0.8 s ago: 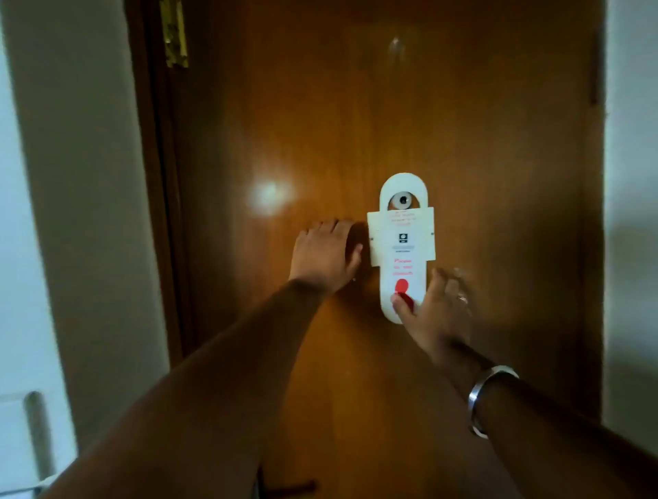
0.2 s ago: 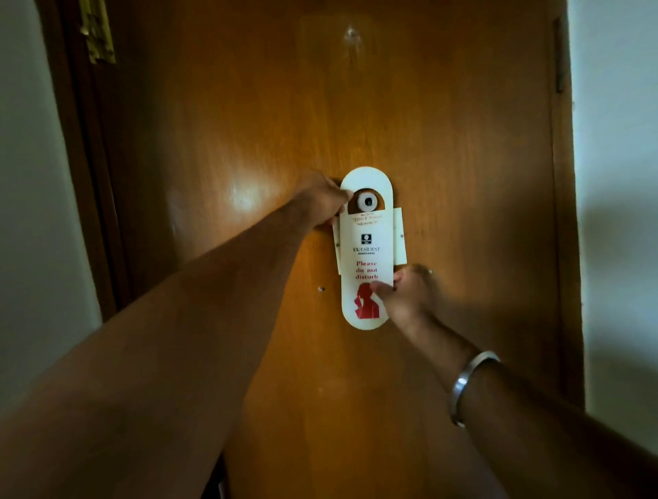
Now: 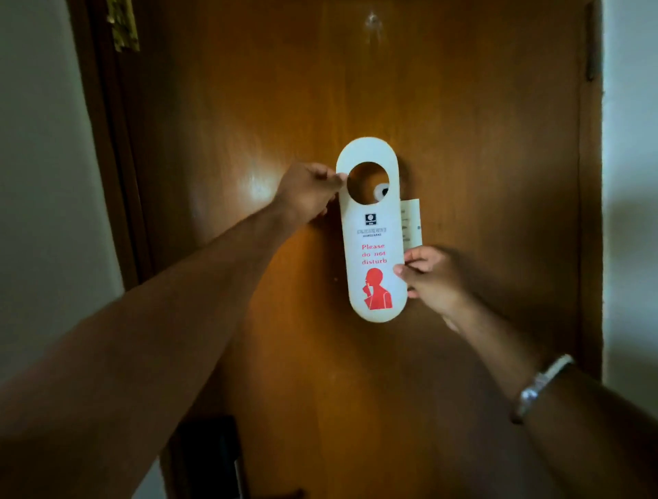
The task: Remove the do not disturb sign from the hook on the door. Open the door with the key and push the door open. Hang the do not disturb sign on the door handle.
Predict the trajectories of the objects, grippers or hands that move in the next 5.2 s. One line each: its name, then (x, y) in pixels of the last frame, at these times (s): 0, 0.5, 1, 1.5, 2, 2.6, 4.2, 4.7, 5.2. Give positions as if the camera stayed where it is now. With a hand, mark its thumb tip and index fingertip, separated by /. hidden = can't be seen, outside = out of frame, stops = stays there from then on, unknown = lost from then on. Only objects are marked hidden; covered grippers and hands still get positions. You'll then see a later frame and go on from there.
white do not disturb sign: (371, 231) (254, 375) outside outside outside outside outside hidden hidden
brown wooden door with lever handle: (360, 345) (360, 345) (360, 345) (295, 428) (318, 492) outside outside outside outside
left hand: (344, 174)/(341, 193) (237, 443)/(252, 434) outside outside outside outside outside unknown
right hand: (393, 266)/(399, 262) (289, 412)/(288, 410) outside outside outside unknown

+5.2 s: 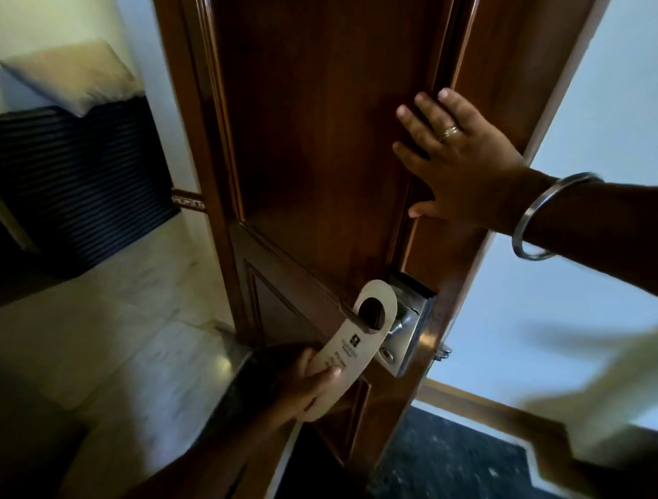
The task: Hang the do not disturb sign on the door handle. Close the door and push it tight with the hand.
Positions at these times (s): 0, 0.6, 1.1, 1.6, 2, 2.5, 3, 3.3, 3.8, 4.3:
white do not disturb sign: (350, 350) (391, 352) (403, 348) (399, 343) (377, 375) hidden hidden hidden hidden hidden
brown wooden door with lever handle: (339, 185) (350, 198) (361, 197) (376, 198) (350, 211) (153, 254) (61, 175) (67, 146) (43, 130) (36, 134)
left hand: (340, 367)/(324, 359) (388, 375)/(374, 363) (389, 311)/(383, 307) (403, 324)/(383, 333) (371, 348)/(354, 351) (164, 418)/(153, 375) outside outside outside outside
right hand: (406, 212)/(388, 137) (414, 206)/(398, 141) (415, 208)/(398, 142) (417, 209)/(399, 145) (388, 235)/(368, 162) (183, 336)/(87, 261) outside outside outside outside

